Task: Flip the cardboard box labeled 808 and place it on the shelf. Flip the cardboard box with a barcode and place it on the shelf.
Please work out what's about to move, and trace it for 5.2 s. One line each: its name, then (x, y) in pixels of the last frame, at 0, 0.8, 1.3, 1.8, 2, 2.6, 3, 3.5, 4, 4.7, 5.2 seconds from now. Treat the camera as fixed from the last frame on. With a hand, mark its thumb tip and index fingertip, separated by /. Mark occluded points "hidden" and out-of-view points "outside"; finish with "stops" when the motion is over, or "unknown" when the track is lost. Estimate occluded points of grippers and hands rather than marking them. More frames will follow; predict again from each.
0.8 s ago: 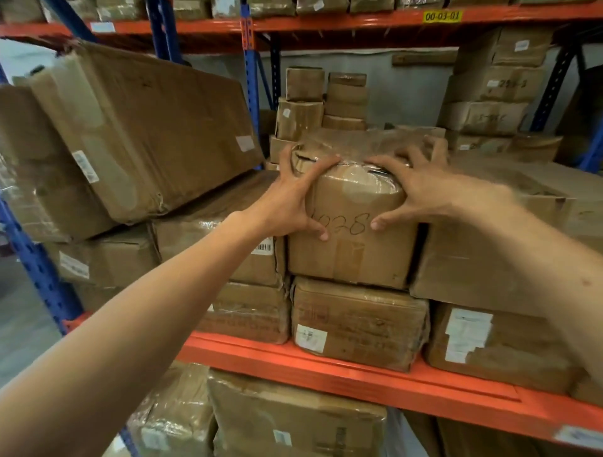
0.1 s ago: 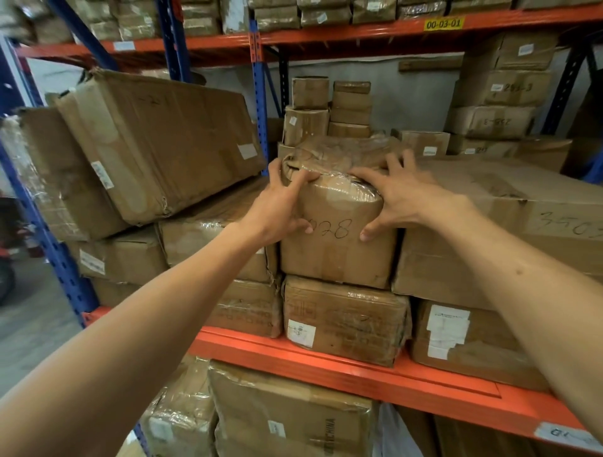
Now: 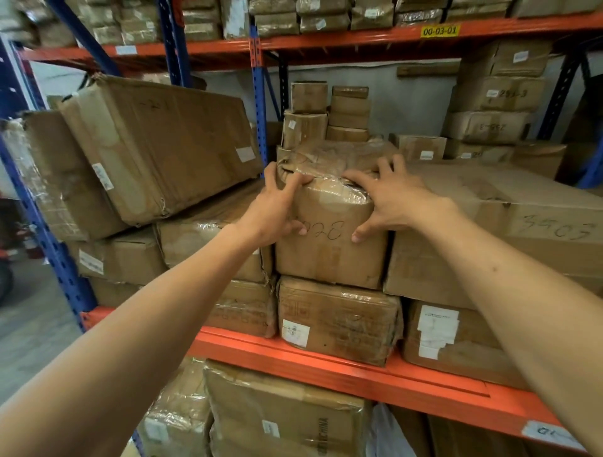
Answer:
cardboard box with small barcode label: (160, 146) (160, 146) (135, 149) (130, 151) (136, 149) (203, 161) (204, 186) (197, 183) (211, 181) (205, 184) (205, 184)
left hand: (303, 231)/(307, 179) (249, 225)/(233, 155) (152, 189)/(64, 170) (167, 195)/(98, 181) (171, 197)/(101, 176) (177, 218)/(153, 142) (160, 226)/(163, 156) (162, 223)/(158, 154) (175, 221)/(174, 154) (103, 205)/(28, 155) (100, 218)/(16, 166)
right hand: (350, 242)/(344, 168) (335, 216)/(329, 163) (124, 132)/(125, 70) (108, 148)/(70, 93) (115, 144)/(81, 84) (189, 173)/(210, 100) (194, 210)/(235, 167) (200, 204)/(187, 166) (222, 208)/(208, 165) (138, 188)/(135, 133) (79, 162)/(2, 106)

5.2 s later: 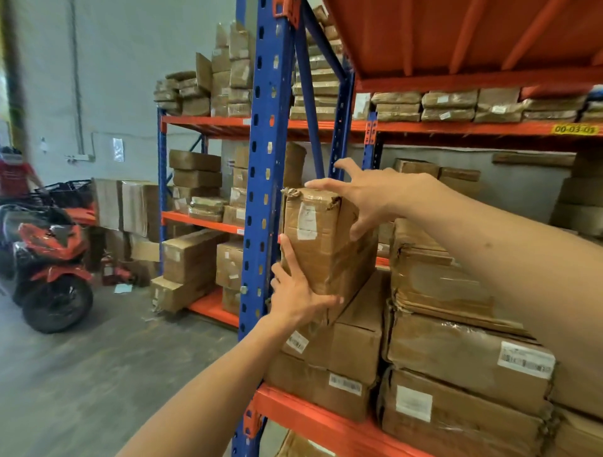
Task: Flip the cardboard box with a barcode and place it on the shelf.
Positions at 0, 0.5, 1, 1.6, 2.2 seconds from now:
cardboard box with X mark and white label: (328, 250) (312, 251) (319, 230) (335, 220) (327, 276)
left hand: (344, 297)/(280, 234) (337, 301)/(268, 240) (322, 276)/(300, 213) (301, 255)/(326, 187) (295, 314)/(316, 254)
right hand: (350, 240)/(304, 182) (321, 251)/(275, 197) (342, 236)/(339, 172) (362, 233)/(382, 186) (351, 302)/(355, 252)

